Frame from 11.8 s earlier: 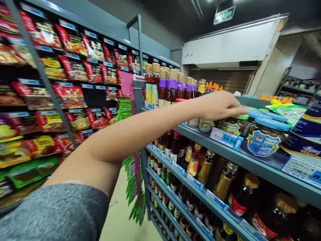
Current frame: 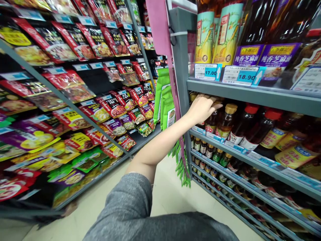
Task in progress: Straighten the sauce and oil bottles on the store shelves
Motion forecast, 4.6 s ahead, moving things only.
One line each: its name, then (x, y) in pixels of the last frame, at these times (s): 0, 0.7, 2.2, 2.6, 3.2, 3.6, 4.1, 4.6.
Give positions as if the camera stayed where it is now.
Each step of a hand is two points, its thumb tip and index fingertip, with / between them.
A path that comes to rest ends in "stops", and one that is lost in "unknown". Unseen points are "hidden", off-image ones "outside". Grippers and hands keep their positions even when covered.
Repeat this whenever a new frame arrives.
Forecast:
yellow-label sesame oil bottle with gold cap: (298, 153) (298, 153) (291, 136) (288, 139) (288, 141) (288, 142) (283, 143) (283, 143)
left hand: (220, 105)/(217, 100) (229, 111)/(232, 102) (297, 145)/(291, 127) (288, 150)/(286, 126) (286, 153)/(285, 132) (286, 153)/(285, 134) (310, 176)/outside outside

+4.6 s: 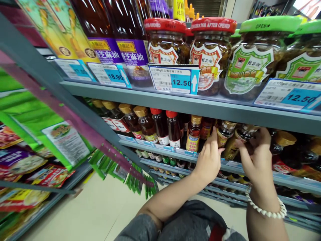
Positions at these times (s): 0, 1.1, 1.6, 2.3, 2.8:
dark bottle with gold label: (224, 135) (216, 135) (216, 135) (215, 132) (215, 132)
dark bottle with gold label: (238, 141) (232, 140) stops
left hand: (221, 148)/(216, 129) (226, 155)/(223, 136) (229, 154)/(224, 137) (230, 151)/(221, 138) (231, 151)/(222, 135)

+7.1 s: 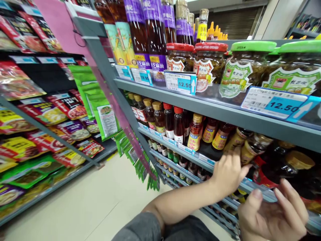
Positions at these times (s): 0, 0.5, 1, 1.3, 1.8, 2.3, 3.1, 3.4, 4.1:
yellow-label sesame oil bottle with gold cap: (195, 133) (195, 133) (217, 138) (217, 140) (225, 142) (223, 141) (221, 142) stops
yellow-label sesame oil bottle with gold cap: (221, 137) (221, 137) (221, 137) (221, 137) (221, 137) (211, 132) (207, 133) (205, 136) (205, 136)
left hand: (250, 167)/(238, 150) (222, 151)/(214, 138) (216, 150)/(205, 140) (209, 147)/(203, 138) (204, 123)/(199, 119) (209, 144)/(200, 126) (196, 151)/(191, 137) (157, 143)/(157, 135) (122, 154)/(125, 148)

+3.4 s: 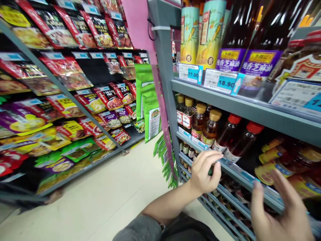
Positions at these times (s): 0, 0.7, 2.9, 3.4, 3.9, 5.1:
left hand: (218, 167)/(223, 158) (163, 161)/(168, 157) outside outside outside outside
right hand: (251, 183)/(283, 174) (210, 139)/(226, 130) unknown

